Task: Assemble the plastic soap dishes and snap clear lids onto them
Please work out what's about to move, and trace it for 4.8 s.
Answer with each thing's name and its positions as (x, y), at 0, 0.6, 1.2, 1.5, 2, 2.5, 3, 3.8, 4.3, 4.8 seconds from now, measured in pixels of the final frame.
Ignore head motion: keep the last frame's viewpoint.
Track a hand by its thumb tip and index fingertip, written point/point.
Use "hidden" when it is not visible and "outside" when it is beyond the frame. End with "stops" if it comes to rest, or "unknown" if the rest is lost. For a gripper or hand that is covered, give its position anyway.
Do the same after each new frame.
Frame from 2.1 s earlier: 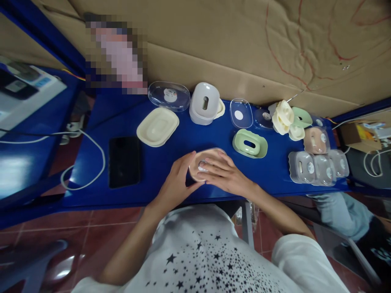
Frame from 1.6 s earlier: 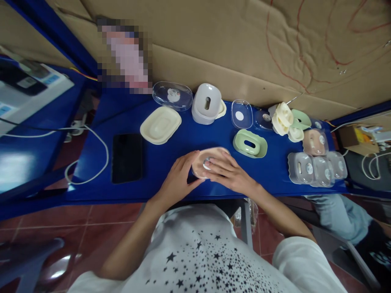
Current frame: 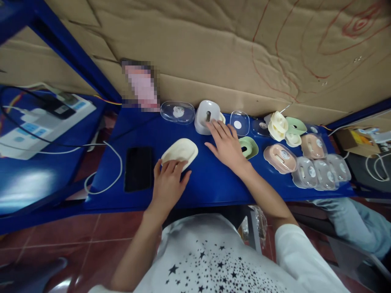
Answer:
cream soap dish tray: (180, 154) (177, 151) (170, 141) stops
grey slotted soap dish shell: (208, 116) (211, 173) (239, 173) (240, 174) (240, 174) (240, 174) (246, 167) (255, 169) stops
grey slotted soap dish shell: (203, 129) (203, 129) (208, 155) (206, 159) (198, 169) (194, 161) (217, 174) (215, 178) (205, 176) (202, 177)
cream soap dish tray: (222, 118) (222, 118) (222, 118) (216, 126) (214, 140) (216, 188) (221, 195) (215, 178) (206, 177) (202, 177)
clear lid with sticker: (239, 123) (239, 123) (239, 123) (239, 123) (239, 123) (239, 123) (239, 123) (239, 123) (240, 123) (215, 162)
left hand: (188, 170)/(188, 163) (179, 164)/(182, 158) (203, 177)/(213, 170) (195, 183)/(205, 175) (208, 189)/(210, 181) (193, 181)/(194, 175) (213, 195)/(220, 190) (205, 197)/(216, 184) (213, 189)/(214, 180) (200, 190)/(189, 162)
right hand: (207, 142)/(206, 124) (226, 194)/(216, 185) (250, 172)/(239, 160) (215, 142)/(208, 130) (225, 160)/(219, 154) (222, 211)/(222, 205) (247, 185)/(244, 173) (217, 203)/(207, 192) (228, 132)/(234, 130) (234, 143)/(223, 146)

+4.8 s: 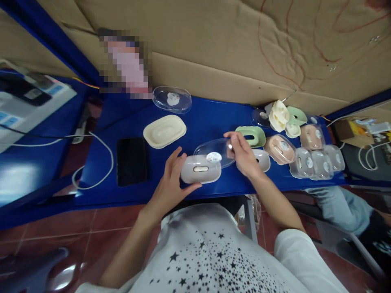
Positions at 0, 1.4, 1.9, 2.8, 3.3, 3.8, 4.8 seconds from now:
cream soap dish tray: (165, 131) (165, 131) (171, 137) hidden hidden hidden hidden
grey slotted soap dish shell: (259, 160) (259, 160) (254, 160) (212, 163) (210, 161) (210, 163) (212, 155)
grey slotted soap dish shell: (201, 169) (204, 168) (223, 108) stops
clear lid with sticker: (214, 154) (205, 166) (223, 105) stops
clear lid with sticker: (172, 99) (172, 99) (172, 99) (172, 99) (172, 99) (175, 99) (189, 112)
left hand: (200, 183)/(187, 154) (198, 183)/(190, 153) (184, 158)/(179, 140) (203, 179)/(208, 160) (188, 135)/(190, 115) (187, 120)/(195, 99) (186, 106)/(191, 96)
right hand: (235, 134)/(223, 137) (205, 180)/(197, 161) (247, 173)/(251, 157) (216, 179)/(203, 173) (220, 174)/(205, 166) (212, 177)/(207, 159) (214, 169)/(208, 152)

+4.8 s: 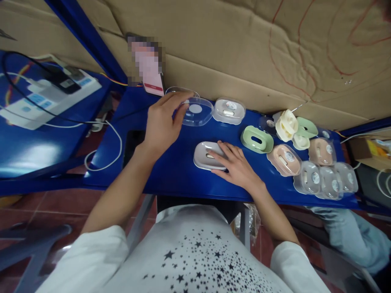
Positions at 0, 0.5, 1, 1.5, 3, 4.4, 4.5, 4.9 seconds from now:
grey slotted soap dish shell: (211, 155) (204, 161) (202, 158) (202, 158) (187, 139) (180, 137) stops
clear lid with sticker: (195, 112) (171, 129) (237, 175) (206, 184) (187, 138) (180, 135) stops
clear lid with sticker: (182, 95) (182, 95) (182, 95) (182, 95) (182, 95) (190, 104) (200, 115) (237, 150)
green slotted soap dish shell: (257, 140) (257, 140) (257, 140) (257, 140) (256, 140) (206, 165) (206, 165) (213, 169)
left hand: (190, 105)/(196, 95) (152, 111)/(149, 106) (222, 171)/(216, 165) (225, 189)/(225, 189) (188, 157)/(172, 127) (202, 178)/(208, 172) (202, 179)/(208, 173) (203, 176)/(207, 165)
right hand: (212, 170)/(208, 152) (207, 178)/(201, 161) (218, 194)/(270, 159) (208, 195)/(201, 170) (249, 158)/(254, 143) (202, 126)/(196, 119) (210, 136)/(206, 131) (242, 169)/(240, 165)

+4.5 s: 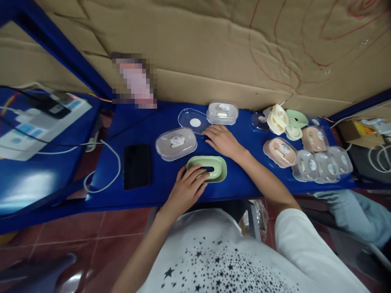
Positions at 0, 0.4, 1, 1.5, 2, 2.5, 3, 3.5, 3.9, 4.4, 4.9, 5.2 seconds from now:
clear lid with sticker: (194, 121) (234, 149) (242, 150) (242, 150) (242, 150) (242, 150) (242, 150) (242, 150) (245, 146) (241, 156) (213, 166) (214, 167)
green slotted soap dish shell: (206, 168) (216, 170) (215, 167) (211, 160) (214, 155) (220, 165) (216, 166) (214, 165) (210, 167) (211, 167) stops
cream soap dish tray: (280, 116) (280, 116) (280, 116) (290, 117) (228, 183) (219, 166) (216, 166) (215, 165) (210, 167) (211, 167) hidden hidden
left hand: (205, 183)/(210, 176) (206, 180)/(208, 169) (214, 184)/(210, 161) (202, 176)/(204, 169) (199, 171)/(201, 163) (208, 178)/(212, 171) (209, 182)/(211, 176) (206, 180)/(211, 177) (204, 182)/(206, 178) (203, 182)/(207, 176) (206, 181)/(200, 156) (206, 180)/(201, 157)
right hand: (206, 139)/(201, 136) (242, 167)/(240, 164) (261, 142)/(263, 129) (299, 120)/(301, 120) (237, 201)/(226, 201) (248, 180)/(241, 171) (229, 180)/(221, 169) (226, 181)/(218, 169) (246, 164)/(244, 157) (240, 168)/(246, 149) (218, 184)/(209, 169) (218, 184)/(209, 171)

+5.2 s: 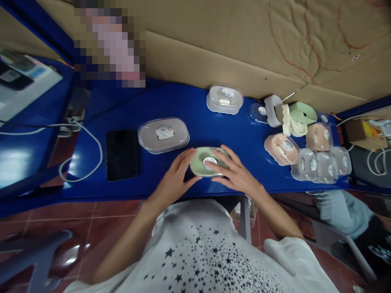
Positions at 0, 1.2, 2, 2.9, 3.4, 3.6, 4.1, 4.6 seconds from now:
clear lid with sticker: (210, 161) (208, 142) (205, 118) stops
green slotted soap dish shell: (210, 163) (207, 143) (204, 120) stops
grey slotted soap dish shell: (274, 110) (273, 110) (220, 165) (202, 157) (190, 154) (199, 156) (205, 165) (206, 162)
cream soap dish tray: (287, 119) (287, 119) (287, 119) (264, 115) (241, 137) (210, 173) (207, 167) (208, 164)
left hand: (200, 175)/(197, 150) (200, 164)/(204, 147) (217, 180)/(223, 173) (198, 174)/(204, 164) (183, 176)/(185, 163) (194, 175)/(199, 163) (200, 185)/(208, 171) (192, 181)/(209, 172)
right hand: (213, 180)/(205, 165) (268, 122)/(278, 109) (251, 153)/(247, 140) (270, 126)/(268, 122) (245, 151)/(240, 146) (219, 179)/(213, 175) (217, 177)/(207, 167) (215, 179)/(205, 168)

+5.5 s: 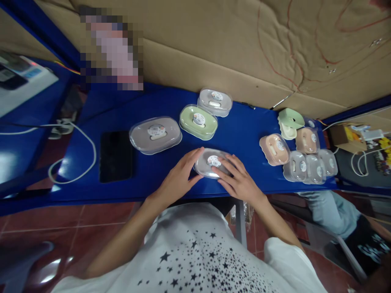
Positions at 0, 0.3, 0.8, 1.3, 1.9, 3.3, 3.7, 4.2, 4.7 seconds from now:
peach soap dish with clear lid: (275, 150) (275, 150) (275, 150) (264, 143) (232, 138) stops
grey slotted soap dish shell: (213, 164) (213, 162) (238, 130) (252, 113) stops
clear lid with sticker: (213, 162) (213, 161) (239, 127) (253, 110) stops
cream soap dish tray: (288, 131) (288, 131) (288, 131) (288, 131) (280, 133) (216, 169) (205, 168) (203, 170) (204, 166)
green slotted soap dish shell: (291, 118) (291, 118) (291, 118) (291, 118) (291, 118) (255, 165) (206, 167) (205, 170) (207, 166)
left hand: (201, 172)/(204, 148) (202, 172)/(203, 146) (200, 173)/(203, 153) (201, 173)/(205, 161) (203, 175)/(209, 167) (213, 182)/(226, 169) (194, 185)/(200, 166) (194, 182)/(198, 168) (194, 178)/(199, 165)
right hand: (220, 180)/(212, 168) (221, 178)/(212, 165) (246, 144)/(250, 126) (252, 145)/(260, 130) (268, 139)/(273, 132) (240, 176)/(246, 160) (199, 189)/(184, 179) (301, 116)/(308, 115) unknown

